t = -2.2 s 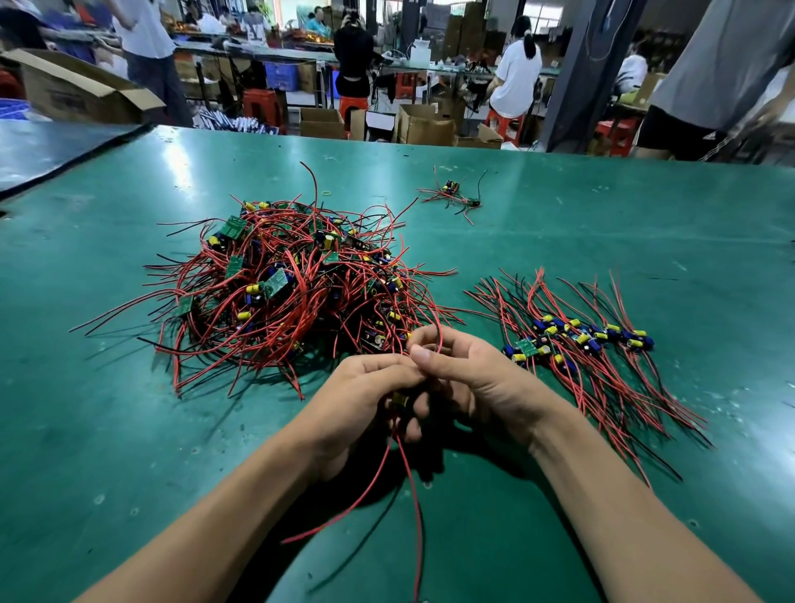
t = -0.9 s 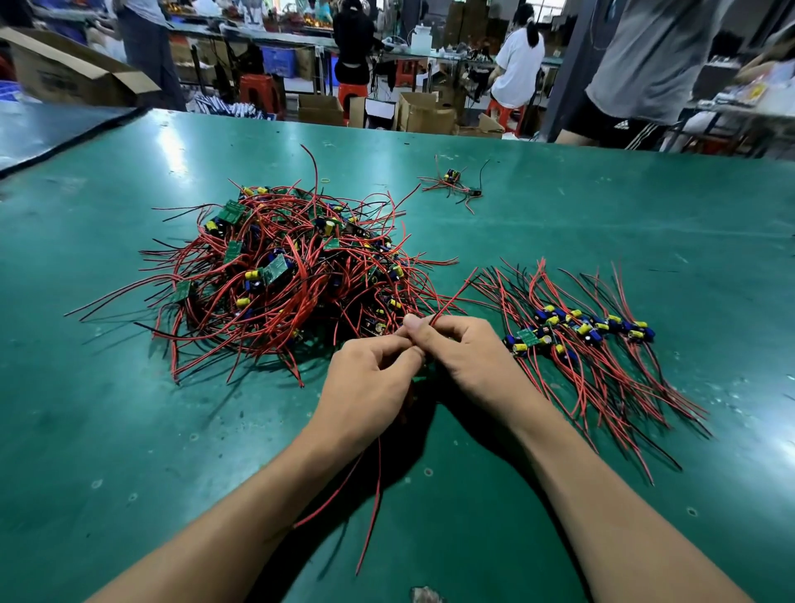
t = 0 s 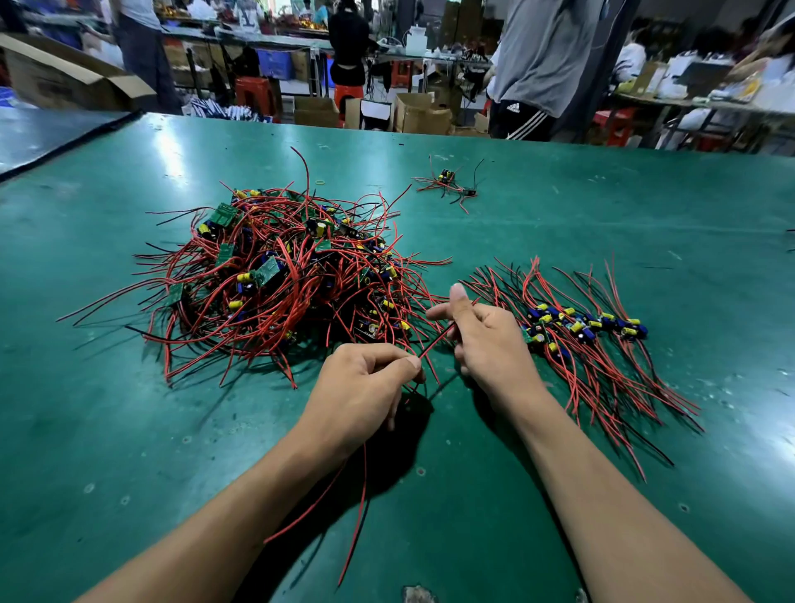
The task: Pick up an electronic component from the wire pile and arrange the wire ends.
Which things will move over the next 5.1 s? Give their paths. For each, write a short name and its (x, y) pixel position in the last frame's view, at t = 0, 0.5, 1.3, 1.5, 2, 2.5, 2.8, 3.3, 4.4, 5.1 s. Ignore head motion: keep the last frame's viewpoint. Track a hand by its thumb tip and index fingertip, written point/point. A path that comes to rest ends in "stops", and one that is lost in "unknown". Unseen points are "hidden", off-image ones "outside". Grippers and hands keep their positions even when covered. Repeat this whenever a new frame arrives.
small circuit board with red and black wires: (414, 368) (413, 368) (415, 379) (413, 379) (412, 383) (387, 374) (384, 347) (384, 323) (436, 371) (412, 378)
left hand: (415, 356)/(421, 382) (416, 354)/(418, 386) (421, 359)/(422, 391) (416, 355)/(417, 384) (420, 358)/(417, 393) (408, 327)/(426, 341) (394, 325)/(411, 293) (378, 299)/(380, 266) (427, 386)/(416, 358) (401, 359)/(408, 360)
right hand: (455, 283)/(427, 316) (423, 305)/(410, 337) (471, 276)/(456, 310) (424, 295)/(396, 328) (453, 291)/(436, 321) (488, 259)/(448, 303) (434, 302)/(431, 322) (368, 358)/(407, 358) (415, 324)/(403, 334) (403, 315)/(390, 340)

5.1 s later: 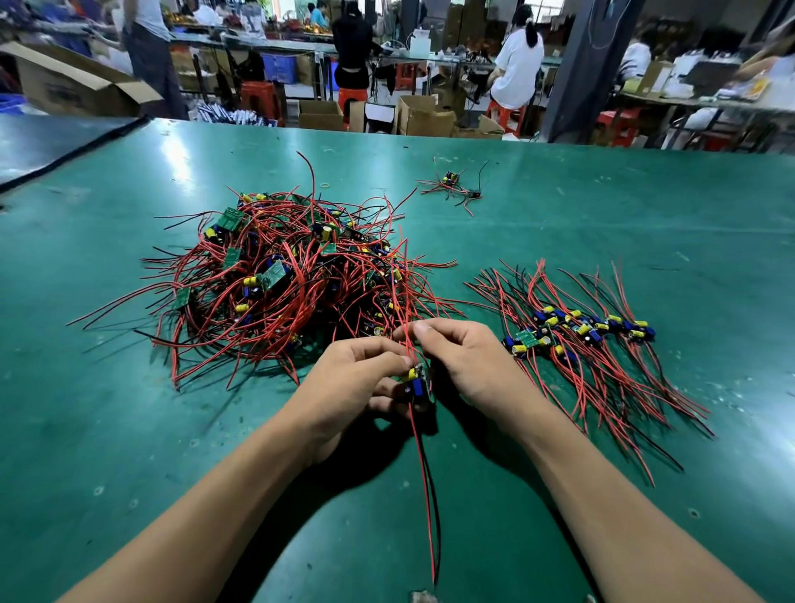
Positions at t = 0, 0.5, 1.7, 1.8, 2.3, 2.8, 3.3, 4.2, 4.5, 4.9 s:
small circuit board with red and black wires: (417, 382) (416, 384) (409, 397) (409, 397) (407, 392) (404, 390) (416, 400) (407, 401) (401, 395) (415, 369)
left hand: (407, 363)/(414, 364) (406, 363)/(410, 365) (425, 370)/(439, 388) (424, 368)/(438, 386) (424, 361)/(431, 383) (417, 359)/(430, 375) (433, 372)/(444, 390) (432, 372)/(439, 396) (425, 361)/(431, 386) (380, 306)/(420, 331)
right hand: (408, 318)/(396, 343) (408, 328)/(413, 348) (398, 333)/(380, 353) (398, 332)/(385, 356) (434, 299)/(414, 335) (405, 321)/(391, 345) (469, 284)/(467, 315) (476, 279)/(437, 312) (483, 276)/(441, 305) (384, 351)/(421, 339)

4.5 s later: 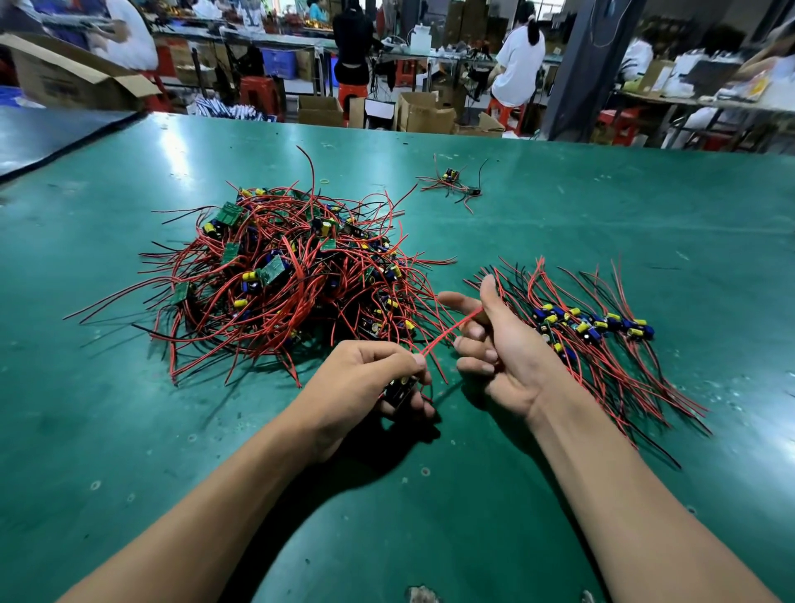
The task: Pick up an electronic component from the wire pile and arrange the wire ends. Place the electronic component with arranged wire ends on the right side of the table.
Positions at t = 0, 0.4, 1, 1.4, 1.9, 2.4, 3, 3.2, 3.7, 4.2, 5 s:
small circuit board with red and black wires: (400, 390) (414, 364) (524, 317) (518, 319) (510, 322) stops
small circuit board with red and black wires: (393, 303) (393, 303) (393, 303) (393, 303) (395, 308) (395, 310) (442, 284) (456, 267) (420, 314) (412, 354) (431, 367)
left hand: (424, 357)/(430, 382) (380, 301)/(420, 327) (405, 333)/(421, 351) (381, 339)/(373, 309) (387, 346)/(395, 336) (393, 343)/(393, 338) (402, 346)/(403, 322) (384, 324)/(382, 328) (393, 307)/(403, 353) (413, 329)/(426, 348) (431, 357)/(444, 363)
right hand: (483, 273)/(441, 301) (383, 347)/(420, 335) (501, 311)/(512, 300) (442, 330)/(440, 328) (396, 351)/(395, 341) (400, 333)/(401, 341) (428, 310)/(432, 306) (440, 305)/(438, 298) (437, 336)/(450, 345) (410, 348)/(445, 376) (426, 308)/(421, 329)

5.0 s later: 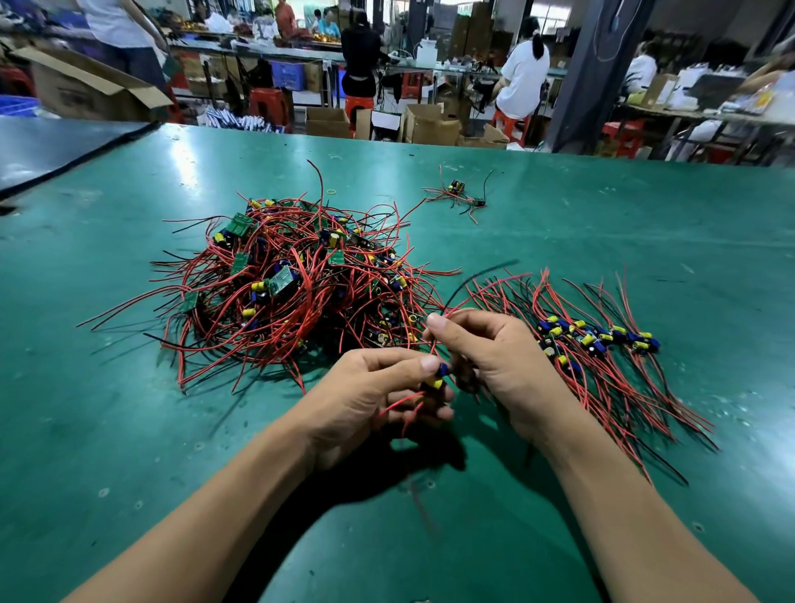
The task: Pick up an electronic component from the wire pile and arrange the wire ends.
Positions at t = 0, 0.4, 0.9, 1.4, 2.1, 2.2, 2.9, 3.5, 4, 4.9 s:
small circuit board with red and black wires: (436, 379) (422, 368) (417, 361) (423, 379) (432, 374) (426, 385) (418, 391) (413, 408) (404, 409) (400, 402)
left hand: (436, 369)/(449, 374) (421, 358)/(433, 360) (413, 355)/(429, 348) (427, 360)/(437, 365) (439, 352)/(455, 370) (436, 359)/(450, 369) (427, 371)/(440, 377) (430, 359)/(443, 371) (432, 371)/(437, 385) (422, 363)/(432, 375)
right hand: (432, 320)/(426, 340) (473, 304)/(457, 328) (442, 337)/(445, 344) (413, 338)/(405, 347) (421, 319)/(433, 345) (416, 324)/(424, 345) (423, 315)/(403, 341) (428, 306)/(407, 341) (438, 306)/(415, 337) (418, 319)/(396, 348)

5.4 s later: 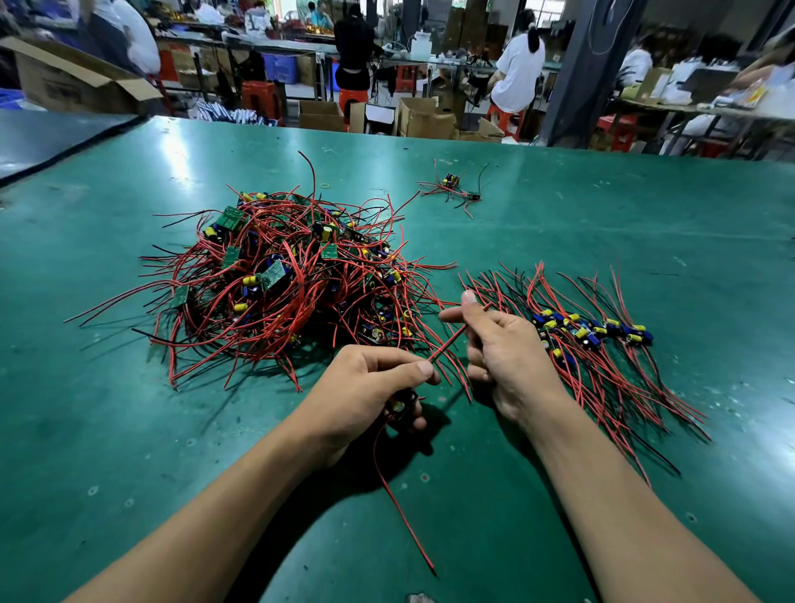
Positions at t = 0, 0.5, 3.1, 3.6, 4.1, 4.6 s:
small circuit board with red and black wires: (400, 405) (412, 405) (405, 396) (409, 392) (411, 399) (406, 408)
left hand: (431, 369)/(436, 385) (441, 373)/(450, 387) (420, 366)/(415, 381) (427, 354)/(439, 371) (430, 368)/(438, 387) (427, 369)/(444, 376)
right hand: (461, 290)/(439, 321) (486, 276)/(458, 319) (421, 317)/(404, 320) (416, 323)/(405, 342) (425, 316)/(424, 346) (445, 296)/(439, 331)

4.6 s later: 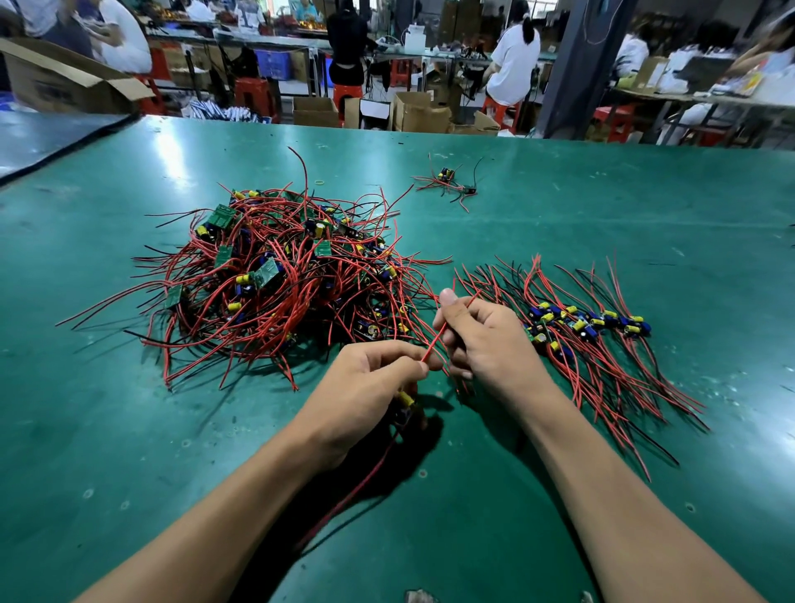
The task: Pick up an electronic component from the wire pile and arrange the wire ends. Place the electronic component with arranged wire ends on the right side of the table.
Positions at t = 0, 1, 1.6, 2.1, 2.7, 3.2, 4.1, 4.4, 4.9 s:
small circuit board with red and black wires: (404, 404) (408, 417) (407, 413) (405, 404) (397, 412) (405, 361) (498, 329) (527, 319) (527, 319)
left hand: (424, 364)/(440, 371) (426, 360)/(432, 374) (428, 361)/(431, 376) (420, 355)/(418, 377) (418, 344)/(430, 361) (342, 287)/(403, 303) (385, 340)/(378, 327) (391, 332)/(394, 335) (400, 333)/(408, 339)
right hand: (440, 291)/(435, 326) (437, 298)/(429, 320) (451, 284)/(425, 321) (415, 309)/(403, 345) (486, 276)/(465, 308) (407, 305)/(430, 336) (449, 314)/(453, 309) (437, 331)/(433, 320) (418, 353)/(411, 318)

